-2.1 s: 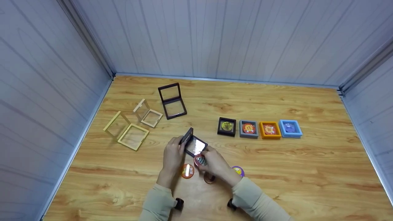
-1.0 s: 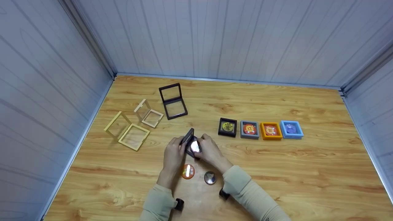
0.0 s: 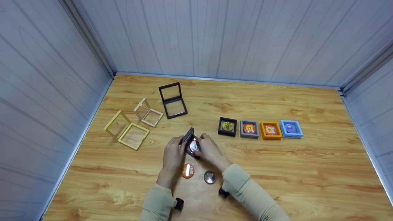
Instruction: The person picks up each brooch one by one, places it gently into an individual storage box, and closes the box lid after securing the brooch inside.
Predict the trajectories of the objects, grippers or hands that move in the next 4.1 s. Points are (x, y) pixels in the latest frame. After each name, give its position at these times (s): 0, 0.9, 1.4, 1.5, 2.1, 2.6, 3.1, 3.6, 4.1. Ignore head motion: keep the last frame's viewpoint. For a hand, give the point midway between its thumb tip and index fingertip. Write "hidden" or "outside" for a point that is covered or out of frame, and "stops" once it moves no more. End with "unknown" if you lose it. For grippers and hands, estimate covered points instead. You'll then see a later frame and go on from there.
left hand: (183, 138) (183, 139) (184, 139) (184, 139) (189, 144) (194, 151) (196, 155) stops
right hand: (193, 146) (203, 145) stops

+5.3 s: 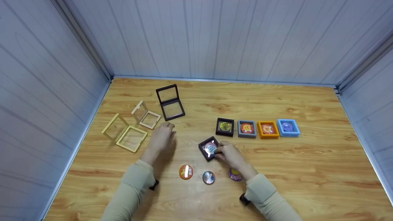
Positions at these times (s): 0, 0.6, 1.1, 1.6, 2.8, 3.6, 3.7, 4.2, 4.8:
small dark brown display box: (210, 149) (224, 150) (238, 153) (250, 155) (263, 157) (272, 156) (274, 156) (283, 155) (292, 152)
red Christmas tree brooch: (210, 148) (225, 150) (239, 153) (250, 156) (263, 156) (272, 156) (274, 156) (283, 154) (292, 152)
large dark brown display box: (171, 104) (172, 104) (171, 104) (172, 104) (177, 109) (188, 124) (190, 126) (194, 134) (199, 142)
left hand: (172, 128) (158, 101) (158, 94) (159, 91) (165, 99) (176, 113) (177, 115) (181, 123) (184, 131)
right hand: (212, 154) (226, 156) (240, 160) (251, 163) (265, 164) (275, 162) (276, 162) (285, 161) (295, 159)

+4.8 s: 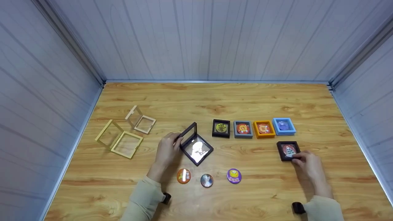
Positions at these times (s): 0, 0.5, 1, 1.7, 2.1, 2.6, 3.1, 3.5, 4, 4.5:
purple brooch with yellow figure: (234, 176) (234, 176) (234, 176) (234, 176) (234, 176) (234, 175) (234, 174) (231, 167) (220, 159) (209, 153)
right hand: (292, 157) (294, 154) (269, 157) (239, 167) (233, 171) (231, 174) (231, 173) (228, 167) (217, 158) (207, 153)

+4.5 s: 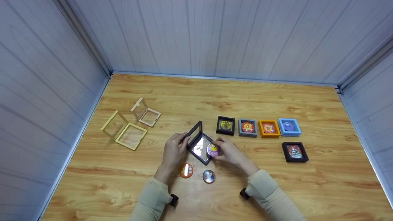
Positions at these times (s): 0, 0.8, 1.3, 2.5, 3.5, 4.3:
purple brooch with yellow figure: (213, 150) (205, 147) stops
left hand: (187, 135) (187, 135) (187, 135) (189, 136) (201, 150) (206, 161)
right hand: (211, 149) (202, 146) (201, 146) (215, 147) stops

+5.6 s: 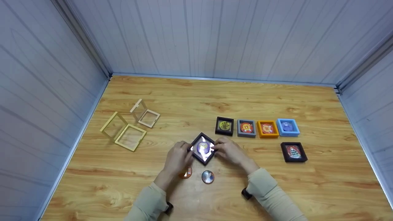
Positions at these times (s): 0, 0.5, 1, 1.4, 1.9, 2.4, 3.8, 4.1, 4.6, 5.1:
large dark brown display box: (203, 149) (206, 148) (213, 152) (220, 155) (230, 159) (240, 159) (261, 155) (264, 155) (267, 154) (270, 154)
purple brooch with yellow figure: (203, 148) (207, 148) (214, 152) (222, 155) (232, 159) (241, 159) (261, 155) (264, 155) (267, 154) (270, 154)
small beige display box: (146, 115) (146, 115) (146, 115) (146, 115) (147, 115) (151, 117) (176, 133) (181, 136) (189, 141) (197, 146)
left hand: (190, 147) (156, 120) (135, 107) (131, 111) (132, 111) (136, 113) (162, 127) (167, 130) (175, 136) (183, 140)
right hand: (211, 150) (213, 153) (219, 159) (226, 163) (236, 167) (246, 167) (266, 164) (269, 164) (272, 163) (275, 162)

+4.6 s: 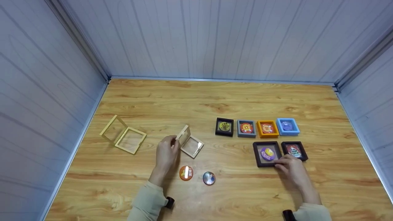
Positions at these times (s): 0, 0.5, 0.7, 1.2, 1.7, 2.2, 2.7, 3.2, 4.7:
small beige display box: (190, 143) (198, 148) (200, 149) stops
shiny blue-grey brooch: (209, 178) (209, 178) (209, 178) (209, 178) (209, 178) (209, 178) (209, 178) (208, 178) (208, 166)
left hand: (175, 138) (184, 142) (186, 144) stops
right hand: (273, 163) (276, 162) (275, 161) (256, 163) (231, 170) (218, 174) (210, 177) (206, 180) (205, 165)

